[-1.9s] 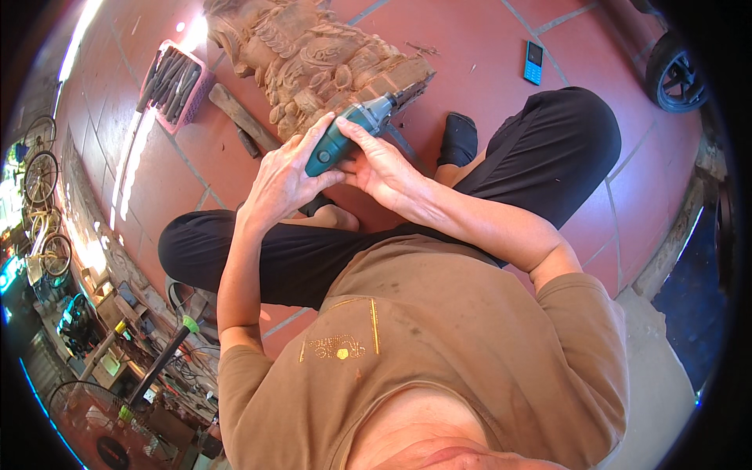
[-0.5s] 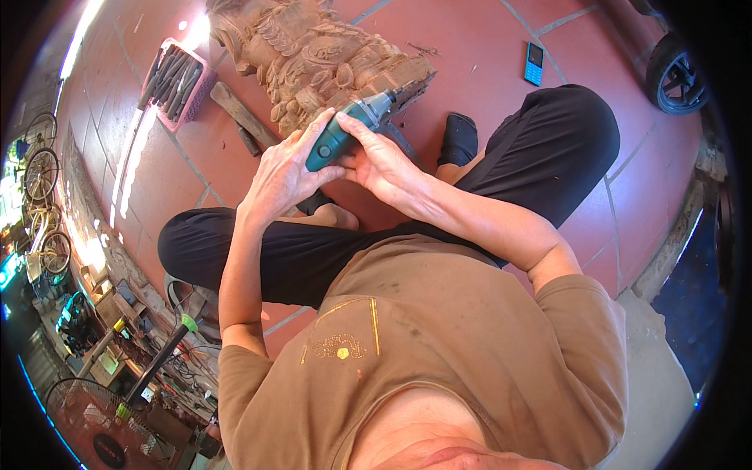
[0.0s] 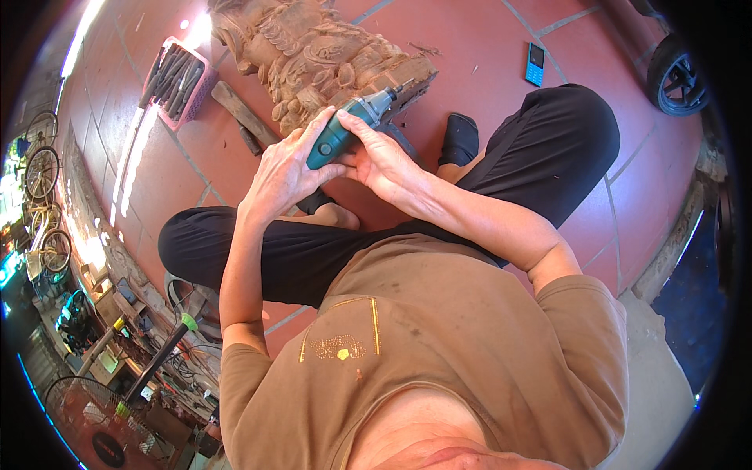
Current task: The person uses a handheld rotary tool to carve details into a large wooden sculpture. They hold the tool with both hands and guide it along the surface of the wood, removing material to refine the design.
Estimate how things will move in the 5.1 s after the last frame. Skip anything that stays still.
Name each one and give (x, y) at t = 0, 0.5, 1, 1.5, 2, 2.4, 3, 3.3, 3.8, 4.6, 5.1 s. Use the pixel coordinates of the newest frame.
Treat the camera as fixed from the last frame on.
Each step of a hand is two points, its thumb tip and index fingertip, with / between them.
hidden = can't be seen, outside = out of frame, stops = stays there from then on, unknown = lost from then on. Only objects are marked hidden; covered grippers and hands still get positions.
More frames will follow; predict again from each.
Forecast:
teal rotary carving tool: (348, 127) (346, 124) (344, 122) (343, 121) (341, 119) (340, 118) (330, 126) stops
left hand: (337, 171)/(329, 107) (336, 169)/(326, 106) (335, 167)/(325, 103) (338, 164)/(324, 99) (337, 160)/(321, 101) (338, 162)/(318, 99) (322, 169)/(306, 115) stops

